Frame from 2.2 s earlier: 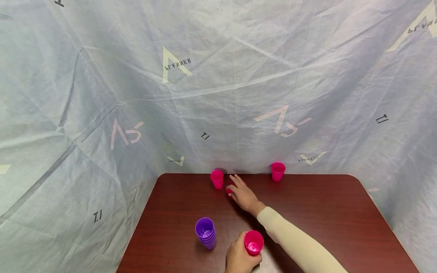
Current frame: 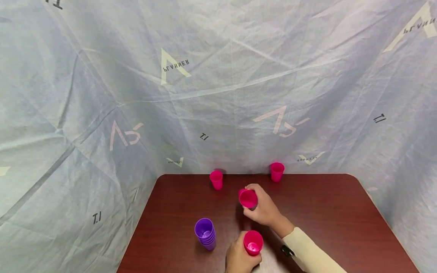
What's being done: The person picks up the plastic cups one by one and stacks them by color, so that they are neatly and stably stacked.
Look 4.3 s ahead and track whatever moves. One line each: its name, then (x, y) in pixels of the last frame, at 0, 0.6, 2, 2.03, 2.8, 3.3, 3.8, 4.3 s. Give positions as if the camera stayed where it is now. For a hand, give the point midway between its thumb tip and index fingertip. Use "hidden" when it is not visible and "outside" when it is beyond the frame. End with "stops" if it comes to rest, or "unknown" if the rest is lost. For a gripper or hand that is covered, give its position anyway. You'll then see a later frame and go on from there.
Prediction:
pink plastic cup: (249, 200) (255, 219) (254, 238) (254, 238) (253, 241) stops
right hand: (246, 200) (252, 218) (251, 239) (251, 239) (251, 240) (260, 214) (265, 196) (269, 186)

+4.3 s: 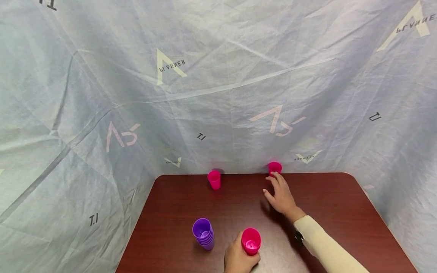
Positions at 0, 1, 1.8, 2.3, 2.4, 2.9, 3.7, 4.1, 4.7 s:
pink plastic cup: (274, 168) (274, 168) (270, 176) (267, 182) (267, 182) (267, 192) (259, 202) (257, 207) (253, 214)
right hand: (266, 185) (268, 174) (271, 173) (269, 176) (269, 177) (267, 183) (259, 192) (257, 198) (252, 205)

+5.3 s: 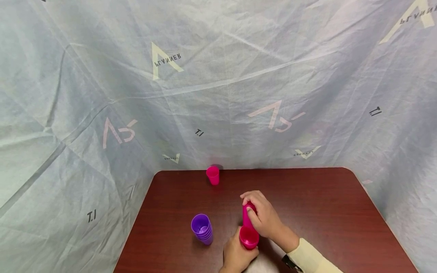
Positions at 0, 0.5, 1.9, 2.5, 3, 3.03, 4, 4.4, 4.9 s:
pink plastic cup: (248, 217) (247, 225) (244, 235) stops
right hand: (248, 207) (246, 216) (244, 240) (245, 222) (243, 210) (242, 210) (231, 195) (226, 191) (221, 189)

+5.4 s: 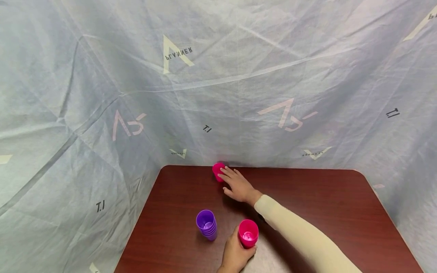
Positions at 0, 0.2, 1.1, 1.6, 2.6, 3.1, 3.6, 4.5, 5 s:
pink plastic cup: (218, 171) (218, 171) (219, 175) (220, 176) (222, 183) (225, 184) (226, 187) (231, 192) (233, 195)
right hand: (222, 182) (220, 180) (222, 179) (223, 181) (222, 179) (224, 180) (225, 182) (230, 186) (233, 187)

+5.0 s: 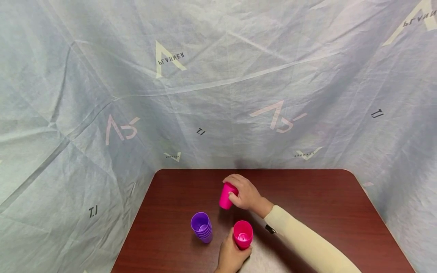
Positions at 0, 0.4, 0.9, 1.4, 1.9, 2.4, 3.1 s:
pink plastic cup: (227, 196) (230, 200) (238, 209) (242, 220) (242, 227) (242, 234) (243, 235)
right hand: (227, 188) (231, 191) (236, 197) (237, 213) (236, 225) (238, 234) (239, 235)

